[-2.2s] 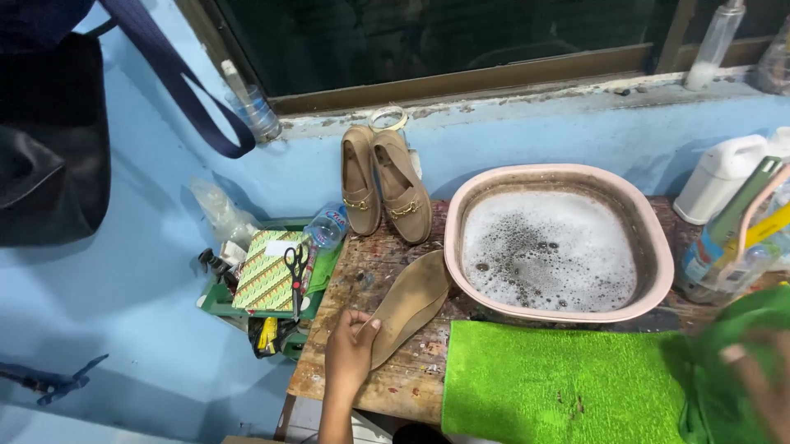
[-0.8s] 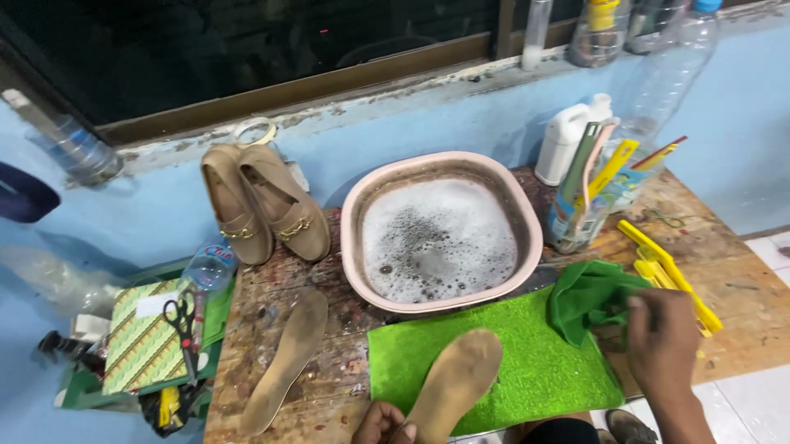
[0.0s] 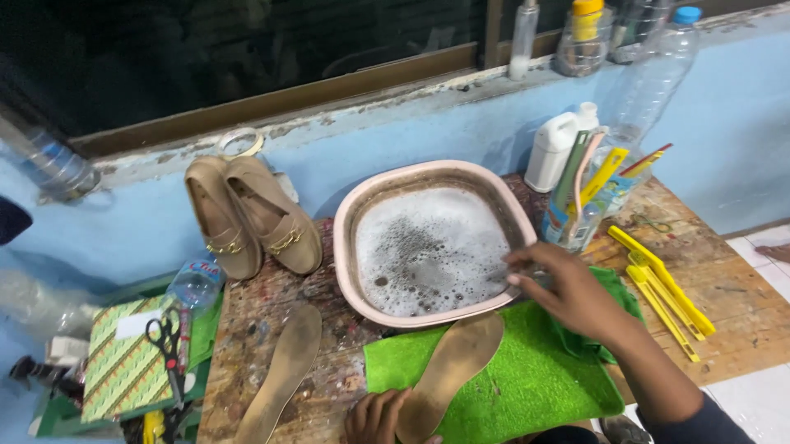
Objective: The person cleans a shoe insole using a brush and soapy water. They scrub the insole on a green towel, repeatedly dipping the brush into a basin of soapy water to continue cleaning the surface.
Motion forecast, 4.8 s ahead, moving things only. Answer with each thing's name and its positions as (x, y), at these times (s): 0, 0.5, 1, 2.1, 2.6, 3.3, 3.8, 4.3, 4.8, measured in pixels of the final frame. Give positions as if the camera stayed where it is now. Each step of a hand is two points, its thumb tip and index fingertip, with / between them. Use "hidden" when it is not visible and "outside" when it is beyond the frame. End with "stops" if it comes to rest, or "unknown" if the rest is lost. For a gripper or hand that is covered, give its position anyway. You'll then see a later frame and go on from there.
pink cleaning brush: (579, 186) (579, 186) (579, 186) (579, 187) (603, 164) (574, 195) (598, 185) (591, 190) (601, 173)
left hand: (443, 434)/(409, 388) (422, 432)/(402, 383) (422, 434)/(400, 385) (405, 407)/(407, 384) (427, 428)/(405, 384) (426, 432)/(403, 386) (429, 424)/(405, 385) stops
right hand: (515, 278)/(507, 260) (460, 281)/(458, 264) (461, 269)/(452, 258) (585, 141)/(597, 128) (614, 110)/(617, 102) (567, 170)/(580, 178) (606, 146)/(608, 178) (590, 165)/(580, 158) (606, 129)/(600, 121)

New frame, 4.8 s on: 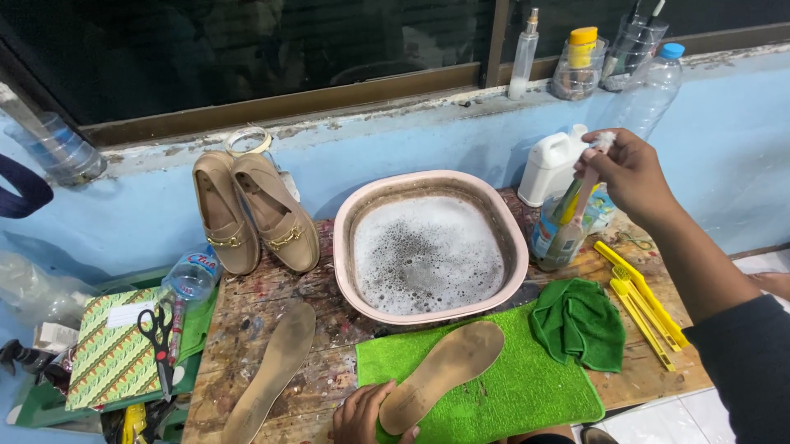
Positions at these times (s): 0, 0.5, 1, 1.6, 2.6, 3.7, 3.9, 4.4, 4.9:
pink cleaning brush: (586, 189) (572, 203) (607, 174) (632, 205) (629, 186) (609, 204) (609, 201) (602, 200) (623, 205)
left hand: (417, 422)/(396, 381) (417, 427)/(395, 385) (414, 428)/(393, 386) (413, 433)/(392, 388) (415, 429)/(391, 387) (405, 419)/(390, 390) (401, 417)/(390, 390) (401, 417)/(390, 389) outside/(394, 390)
right hand: (591, 148)/(586, 141) (574, 166)/(574, 167) (621, 138)/(643, 142) (651, 194)/(669, 188) (602, 208)/(614, 194) (590, 223)/(591, 212) (597, 220)/(590, 213) (593, 212)/(594, 214) (623, 187)/(641, 187)

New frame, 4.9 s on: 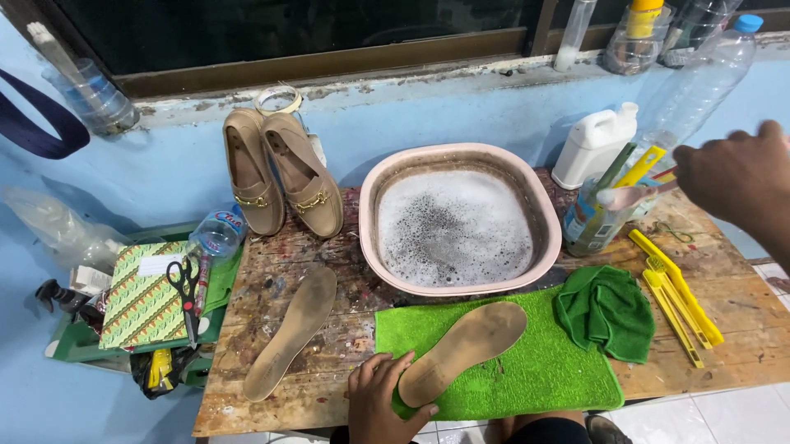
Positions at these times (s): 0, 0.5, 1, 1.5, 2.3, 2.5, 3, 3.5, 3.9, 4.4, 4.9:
tan shoe insole: (463, 348) (475, 339) (490, 333) (492, 336) (489, 336) (488, 332) (486, 334) (485, 338) (482, 334) (490, 337) (493, 340)
pink cleaning brush: (673, 186) (654, 228) (529, 348) (528, 344) (508, 349) (520, 335) (527, 323) (516, 328) (508, 341) (542, 324) (539, 340)
left hand: (434, 406)/(413, 353) (459, 400)/(429, 363) (457, 393)/(442, 365) (458, 393)/(439, 366) (459, 393)/(437, 362) (458, 391)/(436, 360) (458, 393)/(435, 363) (459, 393)/(424, 360) (461, 392)/(426, 360) (458, 391)/(434, 360) (436, 392)/(439, 373)
right hand: (677, 167)/(697, 168) (671, 235)/(681, 245) (520, 355)/(522, 348) (515, 345)/(520, 329) (495, 353)/(495, 332) (505, 338)/(507, 318) (501, 332)/(505, 311) (495, 337)/(493, 318) (490, 340)/(497, 326) (518, 331)/(526, 313) (523, 347)/(521, 328)

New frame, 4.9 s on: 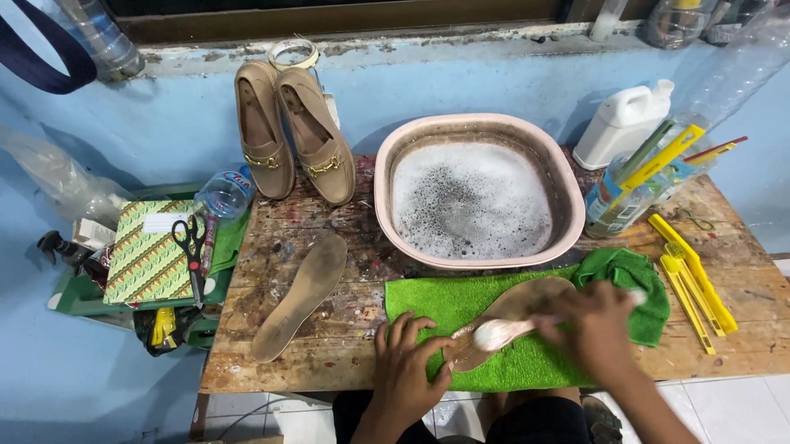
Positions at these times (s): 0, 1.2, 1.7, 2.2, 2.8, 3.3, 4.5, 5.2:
tan shoe insole: (507, 317) (507, 320) (502, 316) (505, 314) (498, 316) (501, 310) stops
pink cleaning brush: (553, 319) (544, 333) (534, 330) (526, 332) (528, 317) (516, 324) (528, 313) (519, 308)
left hand: (446, 364)/(450, 346) (449, 364)/(451, 343) (447, 364)/(449, 343) (450, 365)/(449, 344) (450, 370)/(448, 340) (449, 371)/(447, 336) (465, 395)/(465, 360) (466, 395)/(466, 357)
right hand: (536, 326)/(535, 307) (526, 338)/(530, 320) (519, 334)/(523, 324) (523, 328)/(518, 305) (507, 319)/(500, 302) (497, 327)/(501, 311) (503, 316)/(513, 303) (501, 310)/(514, 302)

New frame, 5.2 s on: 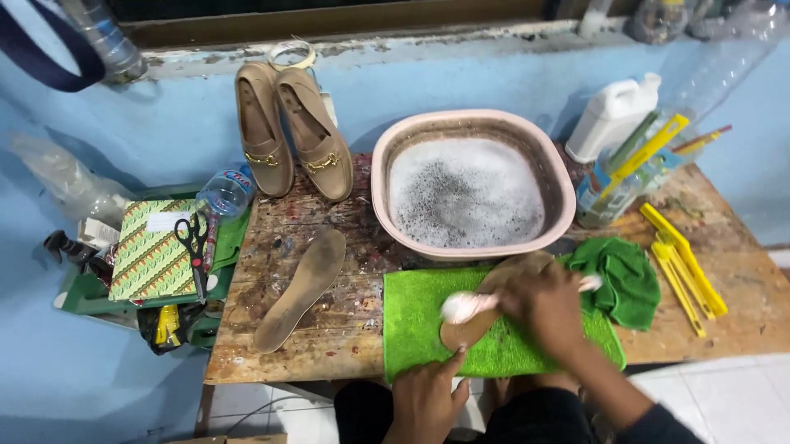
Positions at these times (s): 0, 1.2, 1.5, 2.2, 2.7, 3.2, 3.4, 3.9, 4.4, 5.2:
tan shoe insole: (494, 297) (518, 287) (515, 284) (515, 284) (516, 281) (485, 304) (482, 309) (475, 312) (474, 310) (478, 315)
pink cleaning brush: (516, 297) (535, 323) (537, 318) (570, 300) (600, 296) (558, 306) (503, 328) (536, 310) (542, 292) (617, 230)
left hand: (466, 383)/(465, 346) (453, 323)/(464, 315) (458, 326)/(462, 312) (460, 326)/(464, 312) (489, 338)/(468, 311) (428, 346)/(425, 342) (437, 364)/(427, 350) (436, 347)/(430, 340) (435, 351)/(431, 341) (447, 356)/(433, 337)
right hand: (498, 299)/(511, 292) (519, 317)/(529, 309) (518, 312)/(531, 306) (549, 298)/(559, 295) (585, 285)/(602, 298) (543, 304)/(548, 302) (500, 324)/(496, 320) (509, 306)/(517, 303) (508, 290)/(503, 284) (592, 229)/(611, 227)

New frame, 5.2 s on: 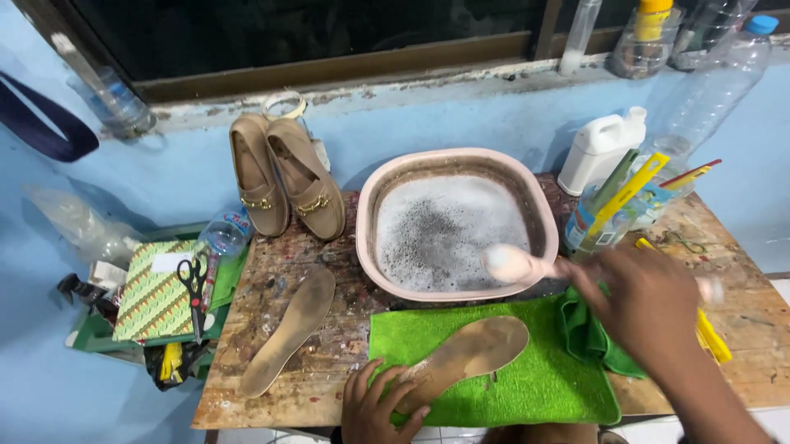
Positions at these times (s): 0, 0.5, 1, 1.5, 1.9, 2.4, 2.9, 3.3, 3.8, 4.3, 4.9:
pink cleaning brush: (589, 274) (547, 233) (549, 208) (624, 175) (666, 168) (628, 189) (687, 176) (664, 210) (544, 336) (515, 354) (516, 342)
left hand: (427, 404)/(413, 384) (426, 395)/(410, 373) (411, 381)/(410, 371) (433, 397)/(411, 375) (413, 387)/(411, 375) (429, 393)/(412, 372) (426, 397)/(412, 371) (435, 412)/(414, 379) (428, 400)/(421, 379) stops
right hand: (564, 273)/(584, 270) (540, 225)/(544, 231) (527, 218)/(543, 209) (602, 177)/(625, 175) (648, 189)/(649, 185) (624, 207)/(621, 194) (656, 181)/(666, 188) (658, 213)/(680, 214) (528, 338)/(531, 333) (500, 353)/(505, 337) (499, 343)/(507, 334)

